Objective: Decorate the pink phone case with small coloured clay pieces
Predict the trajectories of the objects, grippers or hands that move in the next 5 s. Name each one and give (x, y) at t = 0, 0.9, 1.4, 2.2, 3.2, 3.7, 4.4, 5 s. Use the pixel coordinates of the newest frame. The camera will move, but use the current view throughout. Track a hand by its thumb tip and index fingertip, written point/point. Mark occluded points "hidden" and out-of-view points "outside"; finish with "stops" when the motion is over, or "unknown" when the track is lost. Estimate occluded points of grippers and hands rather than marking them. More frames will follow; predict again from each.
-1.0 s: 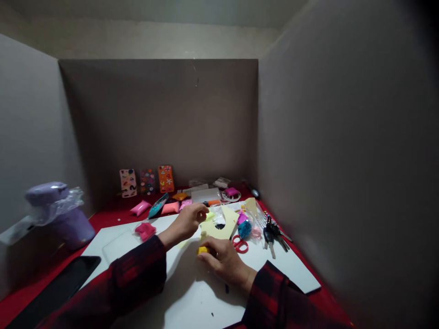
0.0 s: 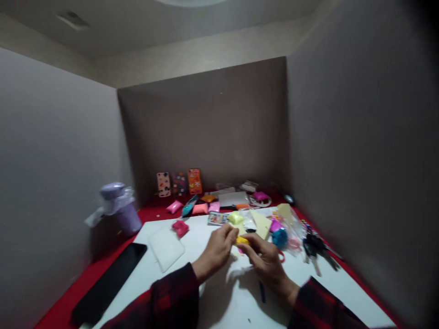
yellow clay packet: (242, 241) (237, 252) (237, 252) (235, 249) stops
left hand: (239, 229)/(238, 236) (233, 245)/(230, 256) (234, 240)/(234, 257) (235, 242)/(231, 250) stops
right hand: (240, 244)/(238, 244) (234, 261)/(232, 249) (237, 258)/(233, 245) (235, 256)/(232, 245) (237, 253)/(232, 247) (237, 252)/(234, 254) (235, 256)/(233, 256) (234, 255)/(233, 253)

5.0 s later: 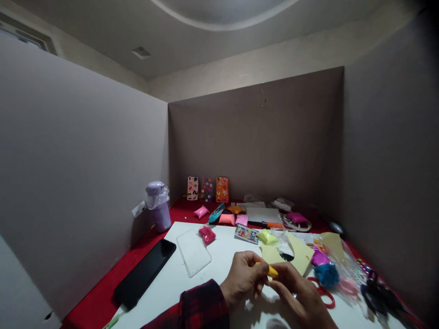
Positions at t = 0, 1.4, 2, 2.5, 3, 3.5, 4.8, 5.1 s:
left hand: (274, 262)/(268, 271) (273, 262)/(267, 269) (274, 269)/(270, 276) (280, 270)/(272, 280) (281, 270)/(273, 270) (270, 260)/(271, 271) (268, 258)/(271, 269) (268, 256)/(274, 276)
right hand: (272, 279)/(270, 276) (273, 277)/(271, 278) (274, 282)/(275, 290) (276, 282)/(277, 292) (277, 278)/(271, 271) (273, 279)/(269, 268) (273, 279)/(269, 269) (273, 278)/(268, 261)

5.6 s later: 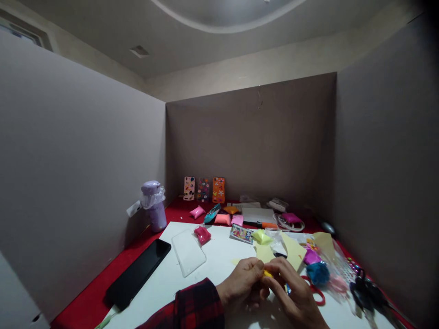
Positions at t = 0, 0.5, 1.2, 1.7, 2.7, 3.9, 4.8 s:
left hand: (263, 257)/(269, 275) (267, 264)/(271, 282) (271, 268)/(267, 284) (272, 269)/(270, 291) (261, 257)/(265, 282) (273, 272)/(268, 293) (271, 265)/(267, 289)
right hand: (267, 275)/(263, 274) (270, 271)/(270, 278) (268, 275)/(275, 291) (275, 281)/(275, 299) (271, 275)/(273, 293) (274, 270)/(278, 293) (270, 282)/(262, 274)

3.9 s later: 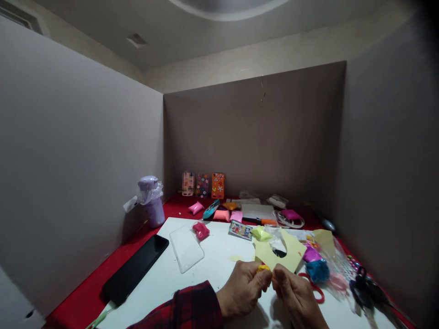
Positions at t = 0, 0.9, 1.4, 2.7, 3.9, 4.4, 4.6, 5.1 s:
yellow clay packet: (265, 269) (265, 272) (270, 268) (269, 273) (273, 272) (266, 278) (269, 275) (266, 264)
left hand: (273, 270)/(267, 292) (271, 264)/(266, 288) (270, 266)/(270, 256) (267, 261)/(263, 276) (266, 261)/(264, 275) (267, 261)/(265, 280) (266, 260)/(270, 275) (266, 264)/(267, 268)
right hand: (274, 268)/(277, 291) (269, 280)/(261, 272) (270, 272)/(265, 267) (269, 278)/(269, 292) (268, 274)/(273, 283) (271, 279)/(272, 297) (273, 271)/(273, 289) (272, 270)/(273, 283)

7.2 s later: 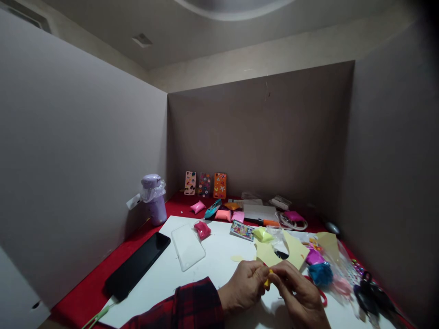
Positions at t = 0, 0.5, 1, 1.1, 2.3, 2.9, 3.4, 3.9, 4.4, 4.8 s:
yellow clay packet: (269, 277) (274, 266) (270, 263) stops
left hand: (271, 263)/(267, 286) (272, 262)/(271, 269) (270, 263)/(260, 266) (269, 261)/(260, 265) (270, 263)/(266, 268) (275, 262)/(265, 272) (262, 250)/(269, 270) (276, 264)/(265, 265) (275, 264)/(264, 267) (268, 256)/(262, 263)
right hand: (272, 275)/(270, 280) (282, 266)/(281, 267) (274, 269)/(274, 267) (272, 270)/(273, 266) (269, 269)/(268, 272) (269, 270)/(268, 284) (273, 272)/(273, 285) (273, 268)/(267, 276) (271, 268)/(271, 285) (273, 269)/(272, 279)

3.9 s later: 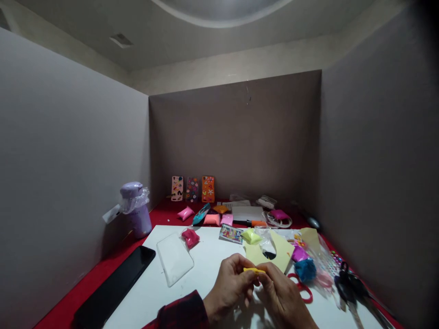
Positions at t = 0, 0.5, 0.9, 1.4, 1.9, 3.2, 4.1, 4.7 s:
yellow clay packet: (254, 271) (254, 272) (255, 269) (257, 272) (246, 274) (255, 275) (255, 271) (255, 275)
left hand: (263, 269)/(254, 270) (263, 269)/(252, 274) (256, 262)/(250, 269) (256, 265)/(253, 275) (262, 278)/(251, 273) (258, 265)/(256, 278) (251, 258)/(255, 279) (259, 267)/(257, 282)
right hand: (261, 273)/(256, 281) (259, 273)/(260, 291) (262, 274)/(261, 284) (261, 278)/(257, 268) (261, 283)/(250, 272) (260, 278)/(257, 284) (262, 278)/(256, 269) (262, 282)/(252, 279)

